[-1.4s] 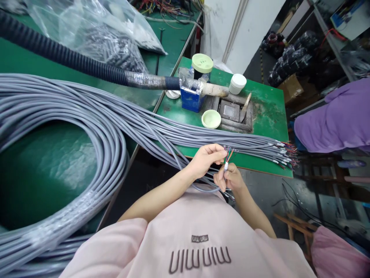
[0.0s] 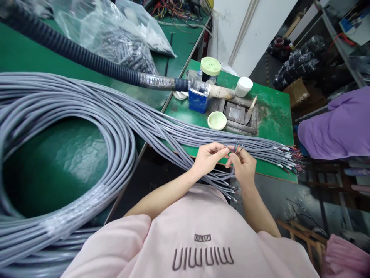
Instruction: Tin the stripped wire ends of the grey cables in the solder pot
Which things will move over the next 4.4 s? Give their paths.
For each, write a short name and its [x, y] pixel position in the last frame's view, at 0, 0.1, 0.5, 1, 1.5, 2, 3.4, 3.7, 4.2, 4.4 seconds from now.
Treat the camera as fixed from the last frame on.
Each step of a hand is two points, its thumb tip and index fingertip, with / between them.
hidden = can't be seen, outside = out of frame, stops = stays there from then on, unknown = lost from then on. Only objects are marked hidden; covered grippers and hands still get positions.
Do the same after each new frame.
grey cable with stripped wire ends: [234, 161] [234, 160] [235, 163] [237, 142] [235, 140] [250, 131] hidden [224, 189] hidden hidden
grey cable with stripped wire ends: hidden hidden hidden hidden hidden hidden hidden hidden [253, 150] [302, 151]
left hand: [230, 150]/[226, 153] [229, 149]/[226, 152] [228, 148]/[225, 150] [225, 153]/[223, 153] [224, 154]/[224, 154] [224, 154]/[224, 153] [225, 158]/[224, 157] [226, 149]/[227, 143] [226, 148]/[226, 145] [225, 150]/[224, 148]
right hand: [230, 154]/[228, 148] [231, 152]/[227, 148] [231, 144]/[230, 147] [219, 120]/[221, 124] [218, 118]/[220, 122] [242, 113]/[243, 116] unknown

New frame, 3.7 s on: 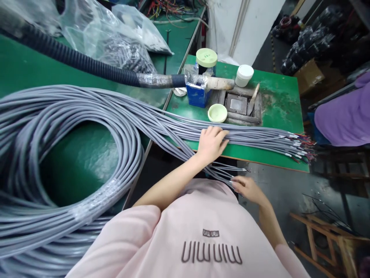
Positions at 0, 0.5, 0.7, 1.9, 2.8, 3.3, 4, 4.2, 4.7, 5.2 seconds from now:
grey cable with stripped wire ends: hidden [255, 140] [309, 136] [236, 158] [231, 157] [230, 156] [240, 175] [242, 172] [238, 165] [239, 141]
left hand: [229, 141]/[229, 135] [227, 139]/[226, 136] [226, 142]/[225, 139] [231, 147]/[230, 143] [230, 145]/[231, 142] [228, 139]/[226, 135] [237, 163]/[239, 161] [240, 159]/[241, 159] [234, 147]/[232, 148] [227, 136]/[226, 138]
right hand: [232, 182]/[228, 180] [263, 138]/[252, 134] [308, 137]/[300, 132] [234, 162]/[230, 162] [228, 159]/[225, 161] [227, 159]/[226, 161] [240, 155]/[232, 156] [242, 154]/[238, 154] [237, 149]/[237, 150] [229, 133]/[230, 137]

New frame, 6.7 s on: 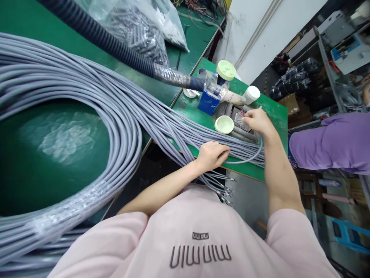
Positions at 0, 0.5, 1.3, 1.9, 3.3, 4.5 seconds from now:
grey cable with stripped wire ends: [261, 141] [260, 135] [258, 133] [262, 159] [242, 191] [235, 173]
left hand: [228, 152]/[229, 151] [225, 151]/[227, 151] [225, 151]/[226, 150] [231, 153]/[231, 149] [247, 182]/[244, 187] [234, 157]/[234, 161]
right hand: [242, 119]/[244, 123] [247, 120]/[248, 123] [244, 120]/[246, 122] [248, 138]/[253, 144] [249, 170]/[243, 171] [244, 167]/[240, 160]

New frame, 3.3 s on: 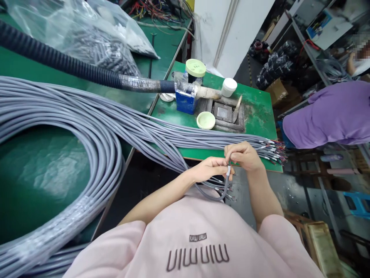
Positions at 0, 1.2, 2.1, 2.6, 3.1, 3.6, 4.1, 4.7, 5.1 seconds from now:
grey cable with stripped wire ends: [227, 179] [219, 164] [234, 106] [227, 115] [220, 118] [238, 104] [237, 100] [234, 101] [249, 138]
left hand: [230, 169]/[230, 175] [214, 148]/[217, 152] [220, 159]/[223, 158] [221, 159]/[221, 158] [221, 158]/[219, 158] [220, 159]/[221, 157] [220, 159]/[221, 158] [220, 159]/[221, 158] [226, 186]/[236, 188]
right hand: [229, 157]/[225, 160] [227, 156]/[220, 149] [221, 107]/[218, 107] [212, 114]/[211, 113] [207, 116]/[206, 116] [223, 105]/[223, 105] [234, 97]/[232, 98] [231, 98]/[230, 101] [244, 139]/[241, 132]

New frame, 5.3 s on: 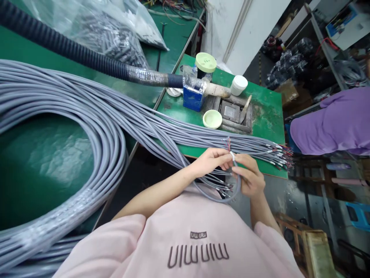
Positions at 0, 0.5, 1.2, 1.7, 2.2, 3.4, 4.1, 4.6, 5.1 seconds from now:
grey cable with stripped wire ends: [238, 170] [233, 176] [232, 176] [230, 178] hidden hidden hidden hidden hidden
grey cable with stripped wire ends: hidden hidden hidden hidden hidden [232, 164] [228, 163] [225, 161] [223, 160]
left hand: [233, 159]/[234, 163] [235, 162]/[232, 168] [233, 161]/[230, 168] [231, 154]/[230, 169] [226, 157]/[227, 153] [229, 150]/[228, 149] [226, 145]/[220, 147] [224, 146]/[219, 144] [222, 144]/[217, 144]
right hand: [236, 171]/[235, 167] [236, 180]/[231, 177] [234, 178]/[230, 175] [234, 182]/[227, 179] [242, 191]/[239, 187] [228, 165]/[221, 167] [224, 165]/[217, 167] [222, 164]/[216, 166] [220, 163]/[215, 165]

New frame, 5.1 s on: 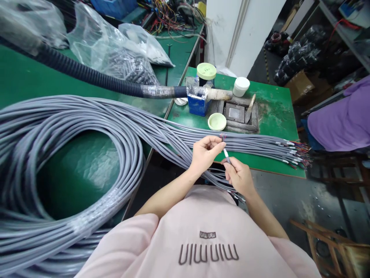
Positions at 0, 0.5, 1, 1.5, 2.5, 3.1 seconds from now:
grey cable with stripped wire ends: [228, 160] [238, 165] [239, 167] [240, 144] [238, 134] [253, 125]
left hand: [226, 143]/[221, 144] [236, 159]/[234, 158] [239, 160]/[234, 157] [226, 146]/[225, 146] [221, 148]/[222, 148] [219, 145]/[219, 146]
right hand: [225, 163]/[221, 165] [235, 153]/[228, 153] [239, 158]/[238, 155] [230, 128]/[233, 134] [219, 118]/[222, 121] [243, 111]/[245, 114]

